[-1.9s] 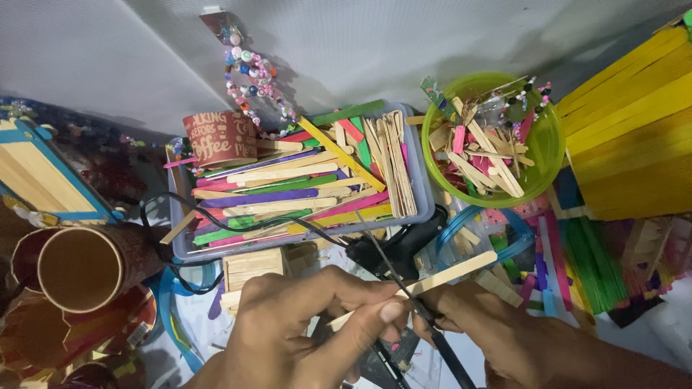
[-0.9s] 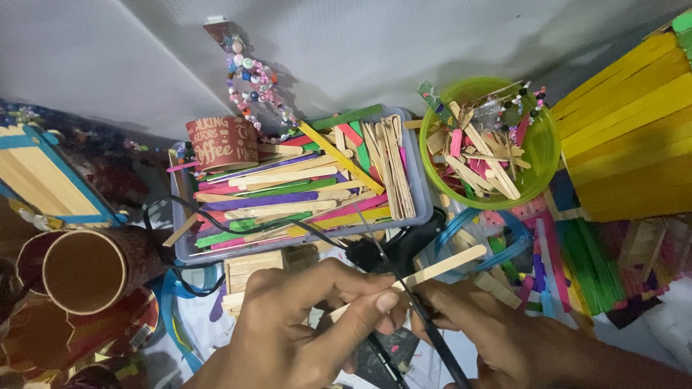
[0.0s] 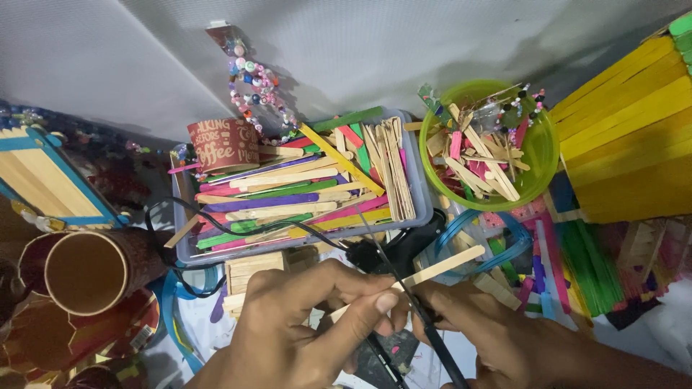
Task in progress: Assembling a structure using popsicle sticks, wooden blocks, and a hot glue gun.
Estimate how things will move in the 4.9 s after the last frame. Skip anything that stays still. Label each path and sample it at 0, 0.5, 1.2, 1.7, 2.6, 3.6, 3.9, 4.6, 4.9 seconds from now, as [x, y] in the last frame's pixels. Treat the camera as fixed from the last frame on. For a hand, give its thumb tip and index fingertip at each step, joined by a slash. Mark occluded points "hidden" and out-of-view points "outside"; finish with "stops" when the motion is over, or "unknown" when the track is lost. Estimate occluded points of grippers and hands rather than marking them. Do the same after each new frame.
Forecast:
black-handled scissors: [422, 314] [421, 314] [419, 313] [417, 313] [418, 315] [417, 314] [417, 316] [414, 312] [467, 306]
plain popsicle stick: [410, 282] [408, 283] [406, 282] [405, 283] [406, 289] [405, 284] [407, 288] [363, 297] [362, 277]
left hand: [389, 298]/[390, 300] [387, 297]/[390, 302] [388, 298]/[392, 298] [387, 297]/[393, 298] [394, 301]/[400, 310] [392, 294]/[393, 304] [391, 299]/[392, 302] [386, 291]/[389, 294] [375, 278]/[394, 255]
right hand: [432, 382]/[409, 278] [433, 379]/[399, 281] [436, 377]/[402, 281] [433, 380]/[394, 286] [428, 374]/[403, 286] [434, 379]/[410, 280] [438, 372]/[411, 281] [428, 370]/[385, 283] [468, 355]/[424, 246]

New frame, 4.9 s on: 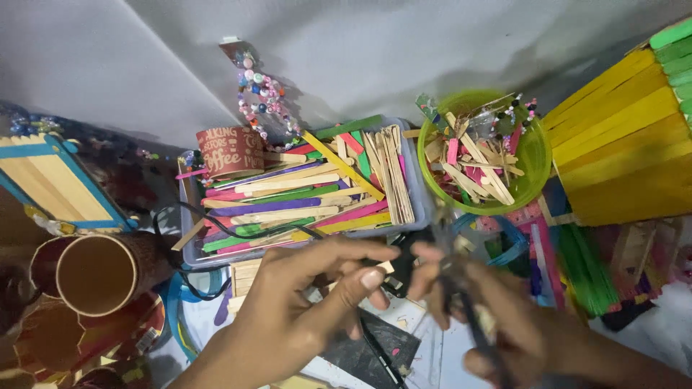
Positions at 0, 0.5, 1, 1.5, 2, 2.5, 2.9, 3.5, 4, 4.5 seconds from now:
black-handled scissors: [465, 303] [561, 299] [524, 276] [537, 270] stops
plain popsicle stick: [365, 276] [368, 264] [420, 294] [431, 318] [396, 333] hidden hidden hidden hidden hidden
left hand: [378, 277]/[396, 255] [373, 269]/[372, 257] [403, 303]/[388, 301] [401, 328]/[396, 326] [367, 357]/[372, 337] [362, 348]/[365, 339] [358, 354]/[363, 338] [361, 361]/[364, 336] [359, 346]/[363, 344] [361, 350]/[369, 339]
right hand: [467, 351]/[424, 248] [597, 336]/[565, 272] [522, 305]/[523, 271] [419, 330]/[413, 312] [393, 337]/[393, 333] [393, 335]/[406, 348] [393, 330]/[404, 347] [397, 335]/[406, 351] [394, 335]/[402, 345] [393, 334]/[398, 345]

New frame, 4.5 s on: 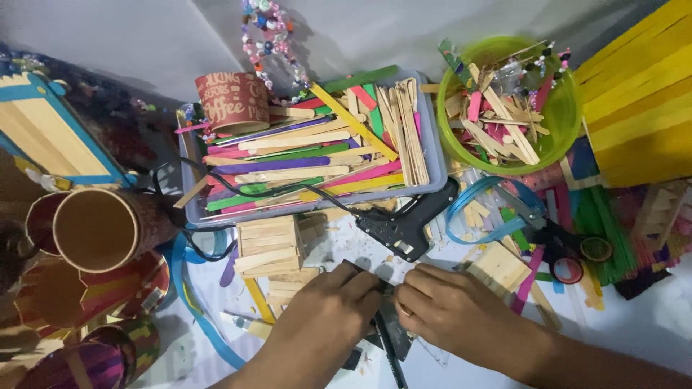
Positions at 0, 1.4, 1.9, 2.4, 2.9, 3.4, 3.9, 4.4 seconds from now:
plain popsicle stick: hidden [428, 304] [424, 305] [410, 298] [405, 311] [400, 315] [395, 303] [381, 305]
left hand: [368, 313]/[377, 303] [279, 254]/[271, 244] [274, 261]/[273, 251] [245, 252]/[235, 257] [276, 310]/[290, 298] [288, 298]/[284, 254] [260, 275]/[282, 205] [273, 271]/[278, 238]
right hand: [401, 298]/[405, 309] [408, 302]/[419, 306] [406, 306]/[428, 312] [407, 304]/[413, 304] [403, 315]/[409, 310] [403, 314]/[412, 316] [405, 317]/[389, 298] [396, 317]/[387, 303]

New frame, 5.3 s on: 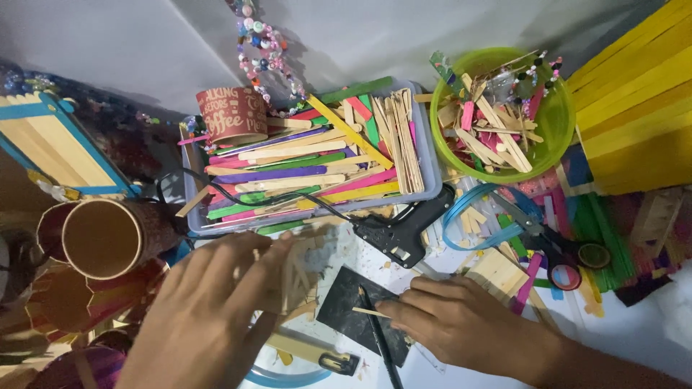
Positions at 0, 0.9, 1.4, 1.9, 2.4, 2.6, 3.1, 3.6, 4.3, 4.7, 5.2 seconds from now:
plain popsicle stick: [372, 312] [481, 281] [505, 318] [455, 272] [384, 347] [392, 327] stops
flat wooden block: [497, 274] [487, 271] [485, 313] [388, 296] [338, 325] [335, 327] [321, 325] [307, 301] [357, 305] [371, 308] [375, 310]
black hot glue gun: [402, 230] [402, 230] [402, 230] [402, 230] [402, 230] [402, 230] [395, 237] [437, 275] [507, 298] [520, 322] [505, 312]
small popsicle-stick box: [283, 274] [268, 255] stops
left hand: [280, 309]/[284, 239] [348, 308]/[359, 248] [453, 340]/[452, 277] [375, 296]/[384, 275] [330, 293]/[376, 292] [334, 287]/[372, 292] [328, 276]/[355, 286] [307, 244]/[337, 256] [340, 240]/[374, 265] [349, 250]/[381, 269] [358, 253]/[389, 271]
right hand: [395, 322]/[381, 306] [499, 294]/[500, 294] [494, 322]/[494, 317] [466, 283]/[466, 264] [409, 336]/[399, 331] [440, 275]/[407, 271] [420, 241]/[393, 214] [466, 283]/[435, 245] [528, 353]/[442, 267] [533, 355]/[450, 293] [511, 331]/[452, 299]

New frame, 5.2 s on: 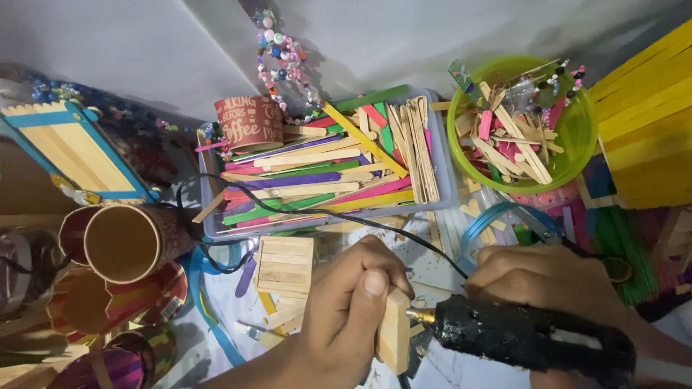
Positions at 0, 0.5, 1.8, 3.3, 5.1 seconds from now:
flat wooden block: [394, 330] [395, 329] [397, 323] [391, 306] [401, 309]
black hot glue gun: [530, 337] [531, 338] [525, 325] [534, 301] [517, 258]
left hand: [375, 268]/[405, 285] [377, 269]/[403, 284] [380, 266]/[403, 284] [377, 249]/[398, 271] [446, 313]/[437, 280]
right hand: [535, 356]/[469, 315] [507, 321]/[474, 315] [534, 375]/[474, 302] [552, 323]/[489, 299] [498, 327]/[509, 265]

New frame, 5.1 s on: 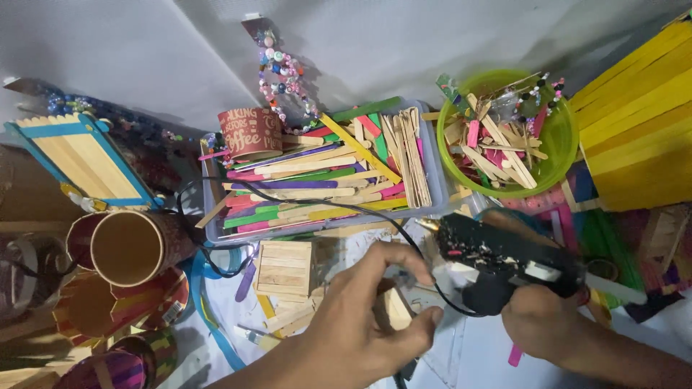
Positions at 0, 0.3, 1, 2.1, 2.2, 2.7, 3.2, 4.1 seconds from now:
flat wooden block: [394, 309] [410, 323] [391, 327] [398, 352] [397, 352] [405, 356] [395, 335] [395, 317]
black hot glue gun: [503, 259] [471, 271] [402, 244] [414, 273] [416, 274] [426, 285] [507, 234] [461, 259]
left hand: [437, 312]/[428, 281] [452, 316]/[433, 295] [417, 278]/[404, 300] [430, 308]/[438, 297] [430, 310]/[439, 299] [444, 321]/[449, 314] [437, 305]/[436, 268] [419, 283]/[407, 276]
right hand: [490, 329]/[500, 268] [454, 295]/[458, 264] [490, 261]/[476, 248] [487, 282]/[488, 318] [490, 283]/[491, 318] [496, 320]/[493, 313] [551, 241]/[476, 222] [484, 291]/[489, 231]

